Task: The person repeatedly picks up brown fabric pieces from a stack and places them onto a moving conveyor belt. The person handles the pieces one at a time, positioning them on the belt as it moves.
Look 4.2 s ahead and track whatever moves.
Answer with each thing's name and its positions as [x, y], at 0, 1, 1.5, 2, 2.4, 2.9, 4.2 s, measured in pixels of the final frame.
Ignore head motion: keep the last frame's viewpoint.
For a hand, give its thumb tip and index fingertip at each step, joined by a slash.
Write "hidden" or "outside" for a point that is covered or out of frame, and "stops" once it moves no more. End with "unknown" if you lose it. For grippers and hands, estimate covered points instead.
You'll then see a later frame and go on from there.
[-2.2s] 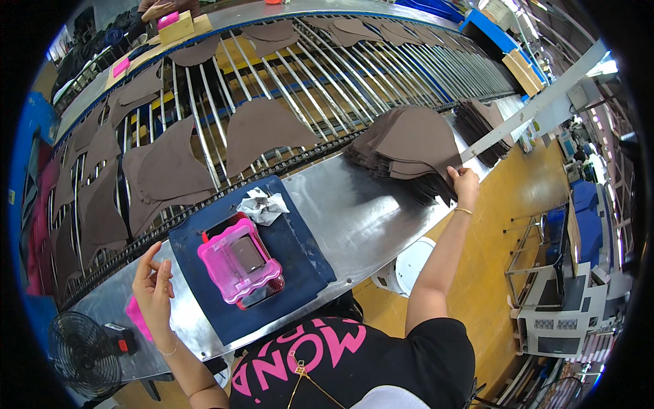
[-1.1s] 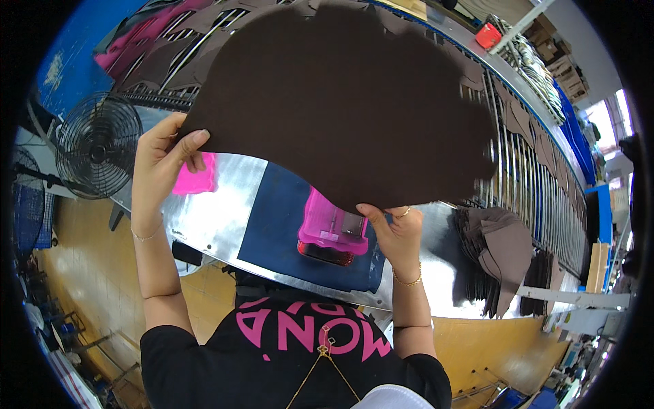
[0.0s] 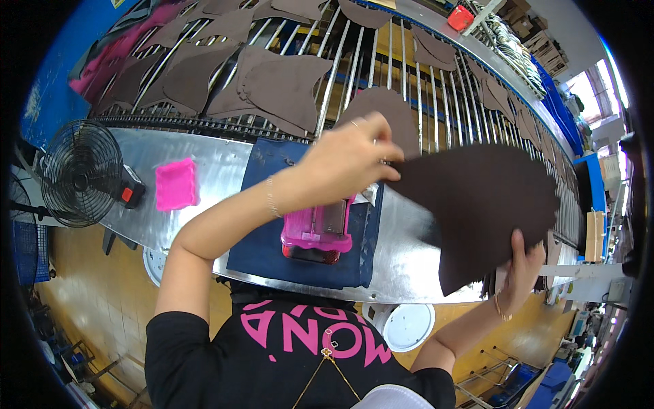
brown fabric piece: [485, 210] [356, 106] stops
brown fabric piece: [502, 230] [502, 230] [495, 229] [511, 172] [331, 95] [347, 174] [389, 113]
left hand: [386, 175]/[388, 159] [224, 145]/[221, 119] [243, 148]/[241, 120] [297, 159]/[291, 122] [195, 144]/[198, 139] [230, 180]/[231, 181] [430, 57]/[423, 54]
right hand: [514, 229]/[520, 222] [491, 198]/[496, 194] [501, 261]/[509, 274] [529, 235]/[531, 227] [359, 195]/[374, 175] [387, 221]/[384, 211] [415, 123]/[420, 128]

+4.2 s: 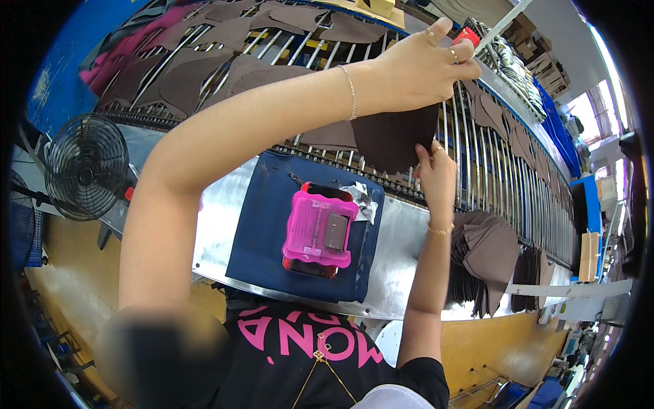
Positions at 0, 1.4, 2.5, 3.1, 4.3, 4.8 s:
brown fabric piece: [393, 135] [335, 105] stops
brown fabric piece: [496, 253] [491, 251] [313, 125] [392, 230] [282, 18] [279, 25]
left hand: [438, 86]/[432, 83] [310, 121]/[323, 76] [195, 157]/[196, 152] [288, 208]/[286, 203] [155, 138]/[173, 135] [205, 145]/[222, 144]
right hand: [419, 147]/[423, 152] [495, 281]/[502, 290] [354, 217]/[363, 208] [413, 258]/[415, 252] [347, 44]/[351, 38] [312, 41]/[317, 37]

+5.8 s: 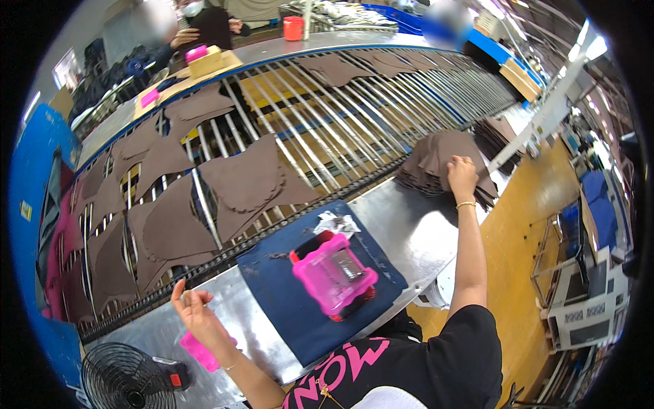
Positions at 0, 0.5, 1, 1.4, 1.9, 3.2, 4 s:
brown fabric piece: [450, 153] [457, 162] [457, 161] [454, 125] [265, 190] [336, 134] [313, 159]
left hand: [189, 291]/[181, 280] [188, 290]/[181, 279] [201, 283]/[189, 271] [250, 257]/[234, 237] [199, 301]/[199, 295] [295, 226]/[278, 206] [253, 260]/[233, 237]
right hand: [448, 164]/[452, 158] [478, 179]/[488, 181] [481, 180]/[491, 175] [494, 149]/[492, 142] [348, 246]/[345, 229] [393, 139]/[391, 131] [476, 171]/[486, 171]

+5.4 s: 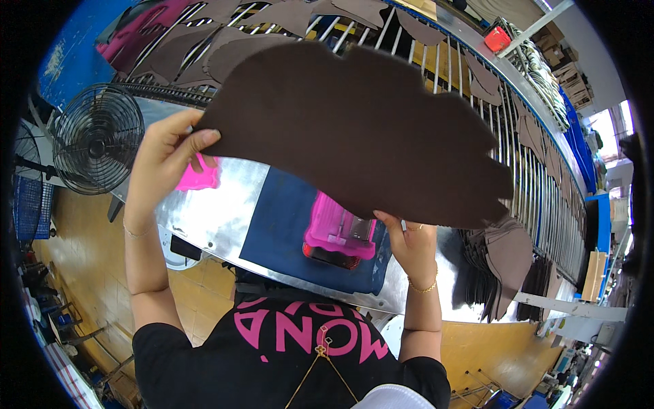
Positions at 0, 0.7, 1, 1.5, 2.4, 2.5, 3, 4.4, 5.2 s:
brown fabric piece: [358, 133] [482, 276] [516, 226] [354, 76] [306, 76] stops
brown fabric piece: [510, 254] [510, 254] [510, 255] [509, 257] [560, 176] [520, 120] [371, 117] [413, 109] [374, 107]
left hand: [213, 137]/[216, 131] [389, 241]/[395, 231] [513, 193]/[494, 176] [318, 72]/[315, 72] [391, 124]/[392, 112] [389, 119]/[389, 116] [206, 139]/[212, 130] [294, 56]/[280, 16] [279, 95]/[275, 62]
right hand: [383, 215]/[382, 208] [502, 300]/[502, 296] [538, 288]/[542, 280] [513, 288]/[517, 292] [552, 273]/[560, 271] [506, 233]/[518, 236] [379, 214]/[383, 209] [450, 139]/[452, 138] [510, 282]/[513, 291]

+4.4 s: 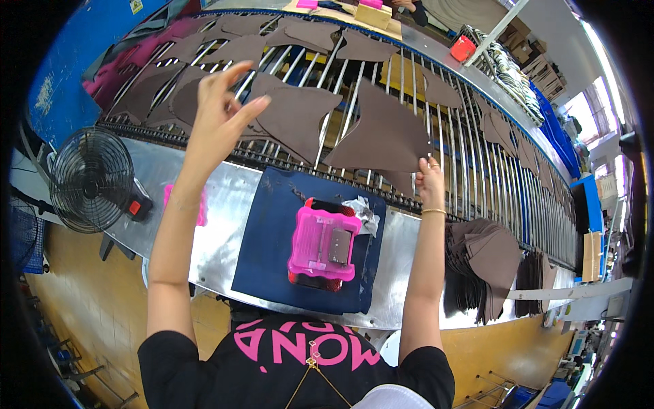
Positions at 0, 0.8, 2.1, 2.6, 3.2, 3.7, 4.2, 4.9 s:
brown fabric piece: [383, 133] [346, 135] stops
brown fabric piece: [496, 258] [493, 258] [479, 153] [329, 156] [447, 258] [403, 67] [317, 53] [301, 62]
left hand: [263, 102]/[248, 64] [255, 135]/[248, 105] [345, 174]/[343, 136] [194, 182]/[196, 178] [343, 247]/[342, 238] [283, 181]/[285, 171] [292, 222]/[281, 201] [285, 220]/[277, 201]
right hand: [422, 157]/[424, 156] [501, 283]/[506, 291] [506, 249]/[518, 243] [355, 235]/[364, 228] [469, 286]/[470, 282] [441, 125]/[441, 120] [345, 74]/[343, 67] [386, 73]/[383, 65]

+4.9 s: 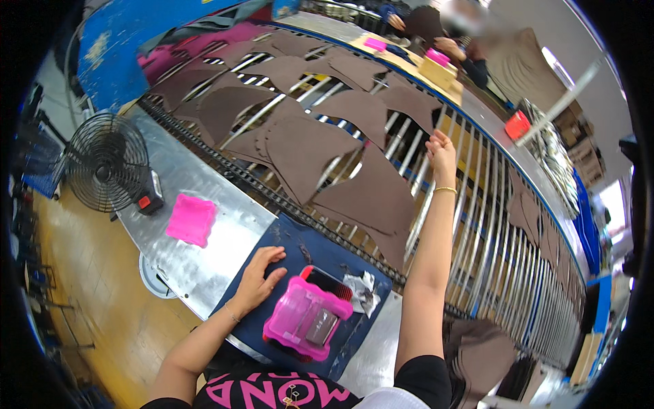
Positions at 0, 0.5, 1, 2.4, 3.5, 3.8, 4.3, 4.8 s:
brown fabric piece: [485, 360] [485, 360] [483, 361] [391, 340] [378, 207] [379, 182] [368, 187] [368, 187]
left hand: [284, 271]/[282, 249] [274, 253]/[276, 234] [279, 255]/[280, 233] [287, 289]/[288, 284] [471, 189]/[490, 184] [388, 129]/[429, 98] [280, 169]/[298, 128] [299, 197]/[320, 163]
right hand: [435, 141]/[434, 131] [506, 366]/[510, 367] [474, 397]/[485, 401] [387, 356]/[393, 351] [412, 212]/[412, 213] [400, 209]/[400, 211] [395, 215]/[406, 222] [472, 389]/[477, 399]

